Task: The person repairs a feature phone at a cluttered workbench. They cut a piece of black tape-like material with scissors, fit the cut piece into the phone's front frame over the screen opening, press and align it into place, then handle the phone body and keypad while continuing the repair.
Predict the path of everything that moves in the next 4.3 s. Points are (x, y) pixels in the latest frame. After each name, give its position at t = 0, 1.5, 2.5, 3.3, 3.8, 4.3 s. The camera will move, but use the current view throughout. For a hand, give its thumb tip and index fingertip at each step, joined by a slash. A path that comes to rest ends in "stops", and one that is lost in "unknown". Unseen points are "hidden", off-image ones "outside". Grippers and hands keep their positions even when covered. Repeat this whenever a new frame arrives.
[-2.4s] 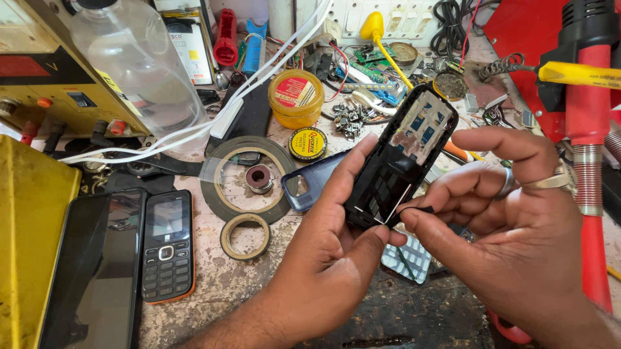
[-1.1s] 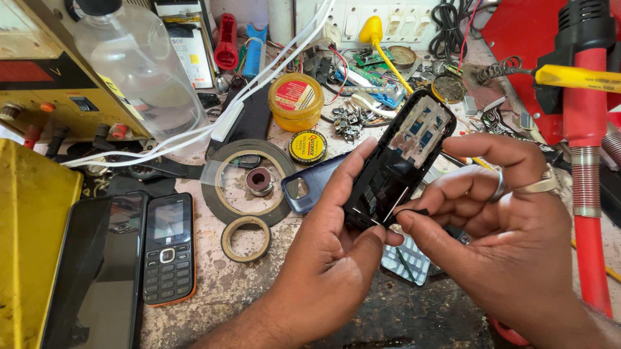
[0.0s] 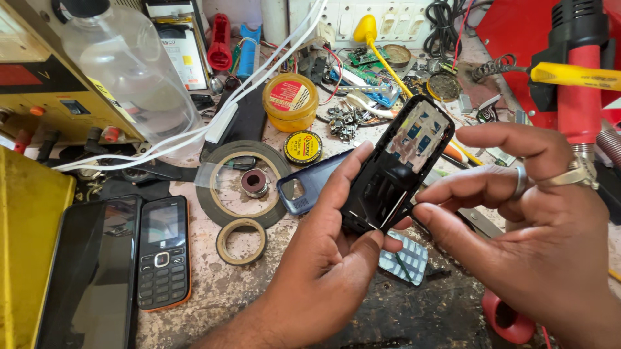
right hand: (431, 218)/(472, 139) (425, 206)/(469, 131) (425, 206)/(466, 132) (415, 235)/(431, 188) (428, 208)/(454, 165) (439, 203)/(473, 157)

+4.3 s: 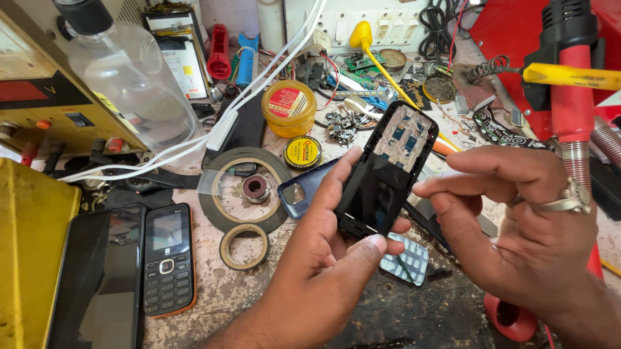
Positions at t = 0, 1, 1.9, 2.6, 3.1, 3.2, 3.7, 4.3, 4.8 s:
black opened feature phone body: (386, 171) (381, 179) (375, 176) (374, 176) (376, 176) (375, 177) (386, 188) (360, 177) (341, 195)
left hand: (380, 243)/(357, 153) (396, 248)/(355, 157) (390, 250)/(347, 156) (387, 248)/(349, 156) (386, 248)/(353, 155) (387, 250)/(353, 156) (380, 260)/(370, 163) (358, 207)/(343, 140) (358, 197)/(350, 172)
right hand: (439, 201)/(470, 156) (428, 202)/(446, 162) (413, 232)/(428, 204) (436, 204)/(459, 161) (432, 225)/(450, 189) (423, 233)/(436, 197) (478, 166)/(502, 129) (417, 202)/(407, 160) (382, 244)/(383, 193)

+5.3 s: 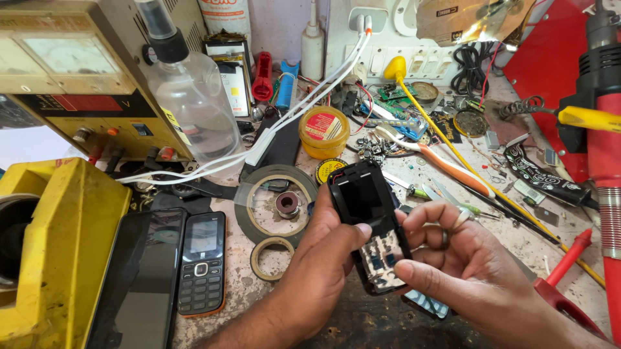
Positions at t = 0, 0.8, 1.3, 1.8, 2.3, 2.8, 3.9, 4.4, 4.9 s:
black opened feature phone body: (370, 226) (405, 273) (408, 289) (407, 287) (408, 285) (409, 285) (405, 282) (402, 281) (400, 281)
left hand: (361, 230)/(369, 180) (391, 262)/(413, 207) (409, 295)/(385, 201) (420, 312)/(374, 201) (423, 311)/(378, 196) (427, 312)/(377, 196) (426, 316)/(382, 195) (423, 311)/(391, 194) (425, 307)/(388, 191)
right hand: (411, 272)/(409, 235) (452, 228)/(434, 195) (447, 231)/(424, 218) (456, 224)/(434, 213) (455, 224)/(434, 212) (452, 222)/(430, 211) (443, 240)/(433, 215) stops

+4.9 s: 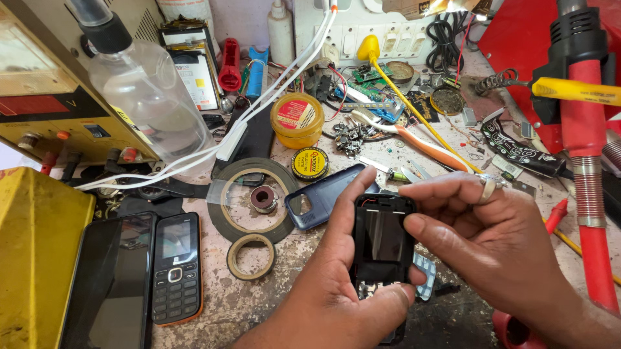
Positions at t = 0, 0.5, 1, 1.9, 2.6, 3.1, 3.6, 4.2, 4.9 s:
black opened feature phone body: (382, 268) (381, 267) (403, 285) (320, 219) (370, 283) (360, 332) stops
black tape piece: hidden hidden hidden (393, 199) (393, 199) (393, 199) (394, 204) (388, 235) (386, 252)
left hand: (407, 294)/(366, 177) (396, 291)/(374, 176) (396, 263)/(398, 192) (293, 162)/(296, 138) (395, 264)/(363, 223) (310, 211)/(309, 186) (294, 280)/(283, 217) (370, 240)/(377, 243) (372, 258)/(373, 262)
right hand: (422, 226)/(411, 196) (420, 225)/(410, 195) (407, 234)/(396, 201) (405, 224)/(410, 215) (429, 202)/(429, 190) (399, 212)/(405, 190) (409, 206)/(410, 190) (412, 237)/(398, 233) (405, 255)/(396, 247)

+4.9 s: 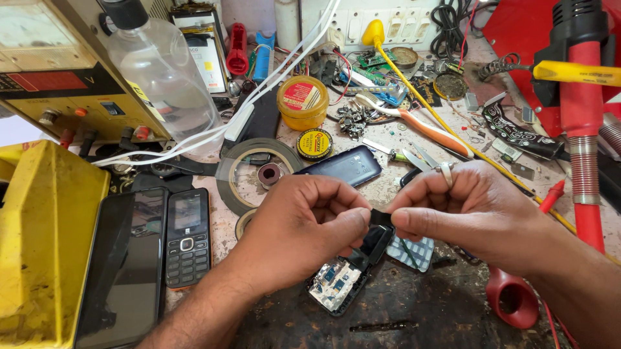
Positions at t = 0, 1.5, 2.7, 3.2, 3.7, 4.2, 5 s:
black tape piece: (381, 218) (401, 198) (396, 202) (377, 199) (340, 161) (355, 172) (431, 268)
thin dark tape backing strip: hidden hidden (430, 188) (493, 133) (472, 170) hidden hidden
left hand: (368, 217)/(369, 223) (394, 214)/(401, 220) (384, 218)/(383, 215) (350, 207)/(350, 205) (314, 179)/(321, 173) (324, 197)/(329, 198) (398, 281)/(402, 277)
right hand: (399, 219)/(391, 214) (425, 208)/(461, 161) (453, 186)/(467, 139) (524, 131)/(527, 107) (499, 161)/(496, 110) outside/(522, 332) (492, 329)/(476, 284)

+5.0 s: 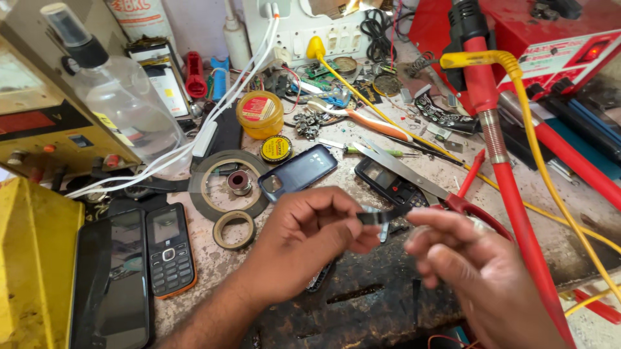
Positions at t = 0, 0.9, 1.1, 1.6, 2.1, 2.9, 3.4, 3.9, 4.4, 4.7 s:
red-handled scissors: (446, 197) (446, 197) (440, 193) (452, 225) (461, 226) (446, 198) (442, 191) (450, 231) (477, 186) (452, 183)
black tape piece: (382, 215) (442, 195) (435, 187) (443, 118) (464, 125) (365, 130) (318, 133) (364, 168) (374, 217) (381, 253)
left hand: (355, 224)/(359, 222) (425, 196)/(429, 198) (423, 189)/(425, 194) (418, 127)/(423, 129) (450, 127)/(455, 129) (301, 130)/(310, 134) (312, 140)/(326, 142) (352, 163)/(379, 162) (391, 203)/(382, 166) (386, 254)/(372, 195)
right hand: (436, 255)/(422, 226) (465, 256)/(497, 231) (461, 250)/(505, 250) (490, 262)/(449, 266) (520, 312)/(463, 259) (471, 265)/(502, 229) (449, 246)/(490, 211) (486, 283)/(478, 250) (474, 234)/(500, 220) (451, 221)/(490, 205)

